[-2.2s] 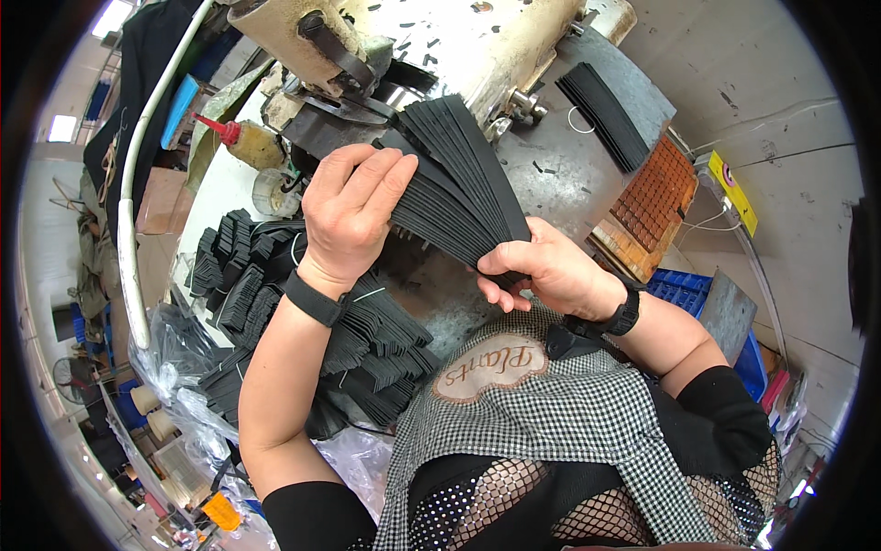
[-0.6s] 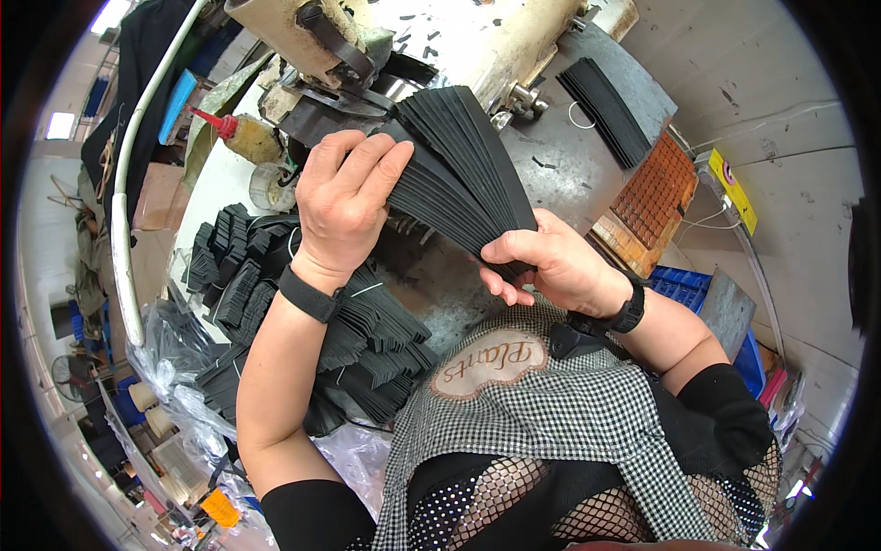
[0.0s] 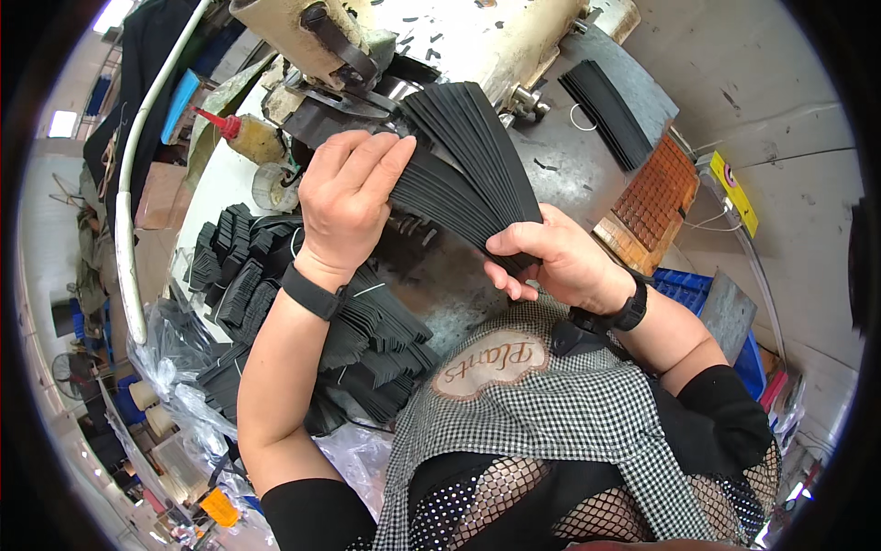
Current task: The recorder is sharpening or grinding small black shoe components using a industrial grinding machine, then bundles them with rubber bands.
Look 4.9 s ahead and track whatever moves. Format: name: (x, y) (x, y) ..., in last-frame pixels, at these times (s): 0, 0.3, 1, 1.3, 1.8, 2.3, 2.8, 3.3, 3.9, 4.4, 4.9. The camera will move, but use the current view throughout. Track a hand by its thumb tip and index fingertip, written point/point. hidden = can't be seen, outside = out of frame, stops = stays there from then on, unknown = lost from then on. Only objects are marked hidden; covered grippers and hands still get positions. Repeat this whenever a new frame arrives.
bunch of black strips: (467, 172) (464, 177) (466, 176) (463, 179) (464, 178) (470, 173) (469, 174) (470, 176) (474, 175) (475, 172) (493, 173)
right hand: (495, 242)/(492, 259) (493, 245)/(491, 263) (494, 246)/(487, 262) (494, 248)/(487, 265) (492, 246)/(488, 263) (496, 242)/(486, 258) (496, 244)/(489, 261) (497, 245)/(494, 268) (497, 245)/(494, 268) (501, 244)/(496, 267) (513, 241)/(506, 264)

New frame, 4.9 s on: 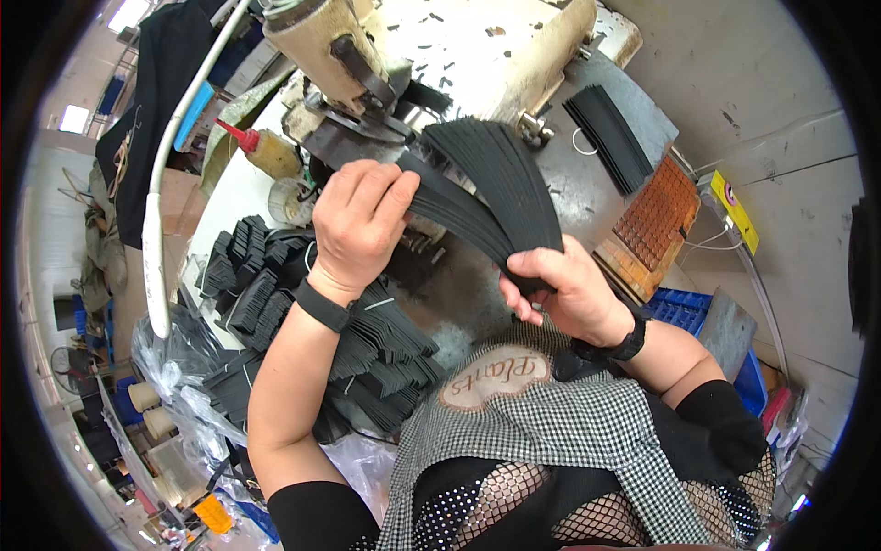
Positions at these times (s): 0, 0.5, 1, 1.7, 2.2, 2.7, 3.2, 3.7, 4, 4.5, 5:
left hand: (389, 206)/(411, 176) (386, 197)/(406, 169) (390, 194)/(412, 168) (388, 196)/(409, 169) (387, 196)/(411, 165) (391, 194)/(414, 168) (388, 197)/(422, 163) (386, 195)/(420, 160) (389, 194)/(409, 164) (394, 192)/(411, 171) (396, 190)/(416, 168)
right hand: (516, 259)/(509, 280) (512, 251)/(503, 273) (512, 249)/(504, 272) (508, 257)/(494, 271) (513, 252)/(504, 273) (510, 255)/(500, 274) (512, 250)/(497, 267) (511, 249)/(496, 266) (511, 251)/(495, 268) (514, 252)/(505, 276) (513, 251)/(503, 271)

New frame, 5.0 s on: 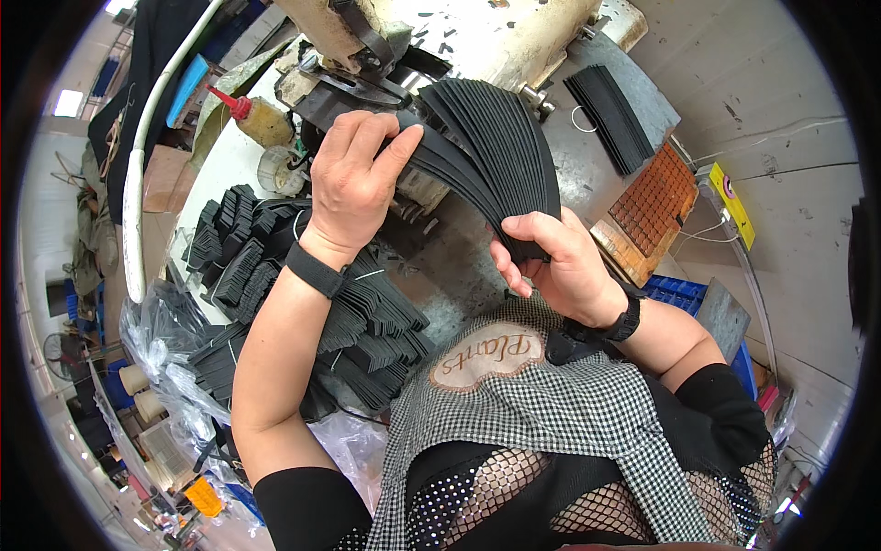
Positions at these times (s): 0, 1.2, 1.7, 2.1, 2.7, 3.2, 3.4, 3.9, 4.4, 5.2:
bunch of black strips: (502, 156) (503, 154) (506, 154) (505, 154) (506, 155) (511, 154) (510, 152) (510, 142) (530, 182) (542, 181)
left hand: (390, 155)/(412, 132) (387, 151)/(408, 127) (388, 151)/(409, 128) (392, 149)/(416, 123) (387, 155)/(409, 133) (398, 151)/(421, 132) (396, 151)/(419, 130) (406, 142)/(425, 122) (571, 212)/(520, 232) (576, 173)/(576, 155)
right hand: (512, 221)/(500, 241) (513, 215)/(503, 237) (514, 215)/(505, 238) (514, 216)/(501, 236) (518, 220)/(506, 240) (524, 218)/(511, 242) (522, 213)/(509, 239) (527, 199)/(510, 226) (583, 276)/(560, 298) (586, 264)/(571, 270)

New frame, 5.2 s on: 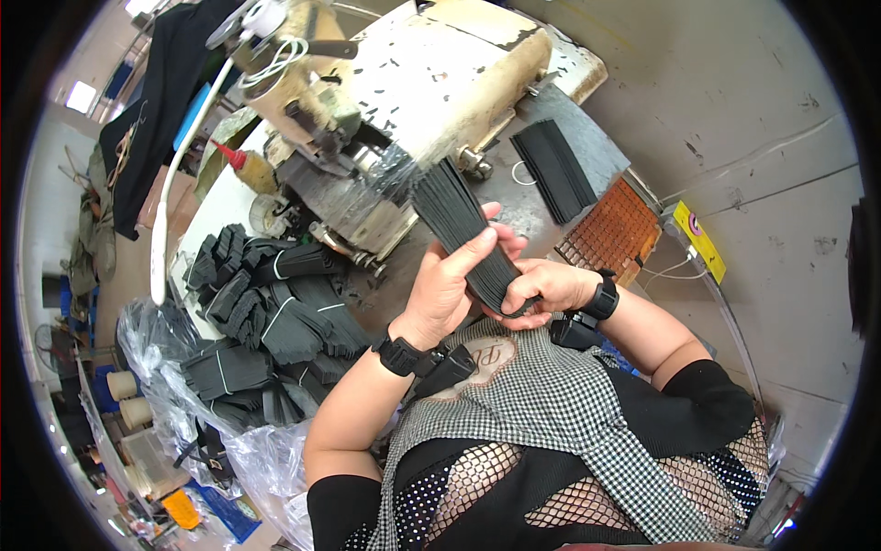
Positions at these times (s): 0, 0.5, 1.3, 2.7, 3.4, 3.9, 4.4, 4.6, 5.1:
bunch of black strips: (465, 237) (445, 225) (459, 223) (462, 242) (496, 238) (504, 229) (529, 301) (556, 247) (597, 149)
white rubber band: (523, 174) (523, 174) (523, 174) (522, 231) (536, 226) (511, 248) (571, 246) (598, 229) (598, 165)
left hand: (487, 231)/(497, 213) (469, 209)/(468, 207) (467, 245)/(451, 237) (477, 221)/(478, 226) (518, 228)/(522, 221) (531, 244)/(530, 234) (558, 281)/(560, 271) (533, 193)/(552, 223) (525, 181)/(501, 176)
right hand: (506, 306)/(496, 311) (512, 233)/(518, 216) (496, 229)/(502, 218) (526, 213)/(517, 211) (545, 207)/(526, 191) (550, 274)/(529, 275) (546, 263)/(520, 232) (572, 246)/(576, 212) (584, 168)/(580, 162)

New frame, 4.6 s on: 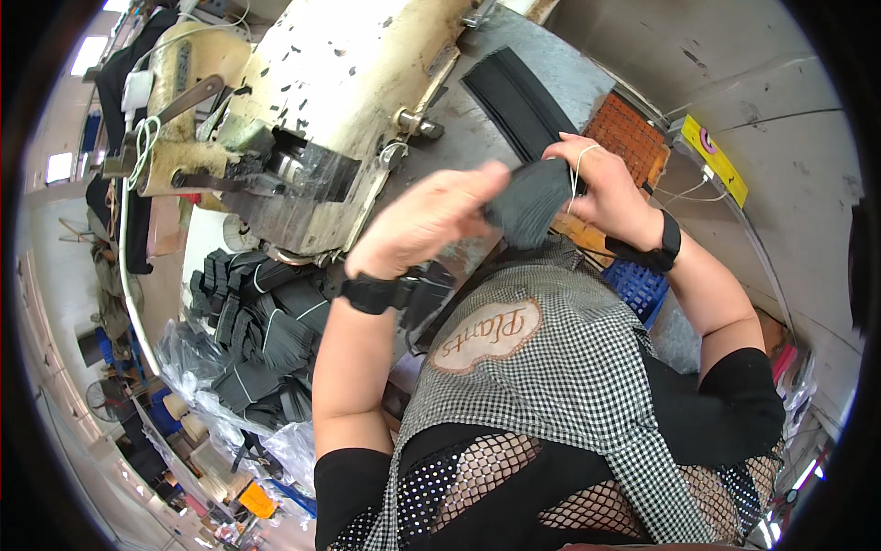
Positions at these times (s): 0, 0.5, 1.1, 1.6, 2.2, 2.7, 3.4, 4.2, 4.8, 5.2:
bunch of black strips: (530, 202) (569, 71) (536, 81) (509, 84) (524, 113) (515, 107) (455, 148) (450, 151) (452, 180) (470, 170)
smaller stack of black strips: (519, 105) (519, 105) (519, 105) (494, 85) (508, 127) (471, 127) (410, 185) (392, 198) (448, 271) (479, 249)
white rubber band: (577, 175) (575, 89) (546, 100) (540, 110) (533, 123) (518, 132) (460, 156) (458, 183) (458, 170) (458, 160)
left hand: (474, 156)/(515, 179) (492, 122)/(468, 120) (502, 105)/(483, 103) (494, 110)/(487, 106) (500, 111)/(509, 110) (466, 117)/(463, 89) (429, 180)/(416, 140) (417, 199)/(397, 153) (474, 254)/(500, 245) (479, 249)/(508, 238)
right hand: (551, 197)/(547, 158) (556, 97)/(553, 88) (527, 116)/(543, 106) (514, 129)/(530, 108) (518, 142)/(523, 135) (488, 147)/(476, 132) (434, 171)/(429, 165) (432, 214)/(418, 185) (460, 264)/(413, 199) (463, 253)/(412, 200)

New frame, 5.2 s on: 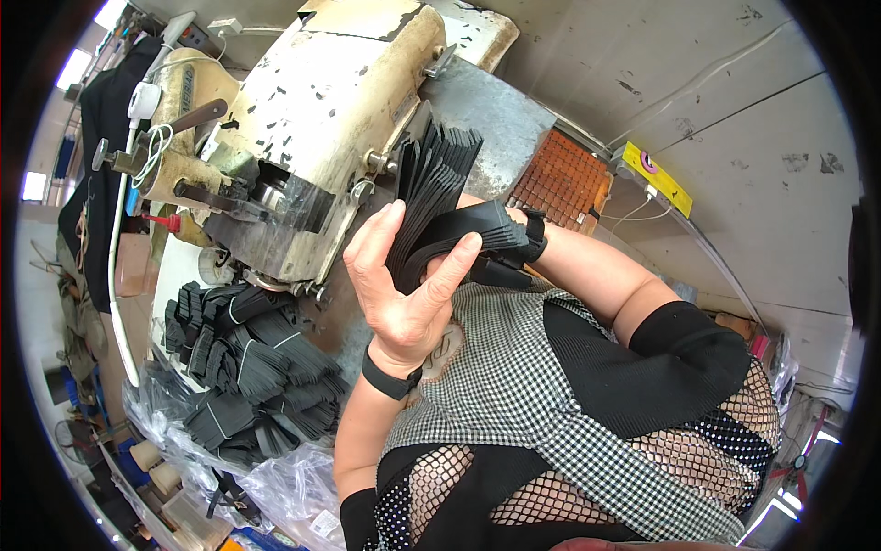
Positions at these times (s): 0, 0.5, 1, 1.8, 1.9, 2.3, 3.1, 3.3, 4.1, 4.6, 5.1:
bunch of black strips: (438, 190) (407, 131) (407, 158) (307, 326) (292, 364) (290, 499) (310, 513) (319, 545) hidden hidden hidden
smaller stack of black strips: (454, 230) (422, 152) (395, 173) (313, 344) (298, 379) (302, 505) (317, 516) (326, 546) hidden hidden hidden
white rubber band: (428, 184) (429, 169) (414, 221) (334, 337) (318, 371) (290, 498) (315, 539) (321, 547) hidden hidden hidden
clear plastic bag: (300, 496) (300, 496) (300, 496) (300, 496) (305, 515) (299, 545) outside (294, 542) (310, 523) stops
left hand: (447, 258)/(473, 239) (444, 245)/(424, 204) (388, 271)/(382, 287) (320, 497)/(310, 509) (332, 519)/(324, 524) outside (282, 550)/(259, 546) outside (399, 497)/(392, 500) (379, 498)/(379, 511) (371, 501)/(376, 512)
right hand: (434, 262)/(387, 221) (394, 188)/(374, 155) (411, 171)/(389, 175) (356, 364)/(328, 333) (340, 398)/(316, 364) (301, 510)/(306, 491) (298, 533)/(302, 525) (316, 543)/(308, 532) (282, 323)/(277, 320) (208, 77)/(214, 104) (191, 100)/(210, 126)

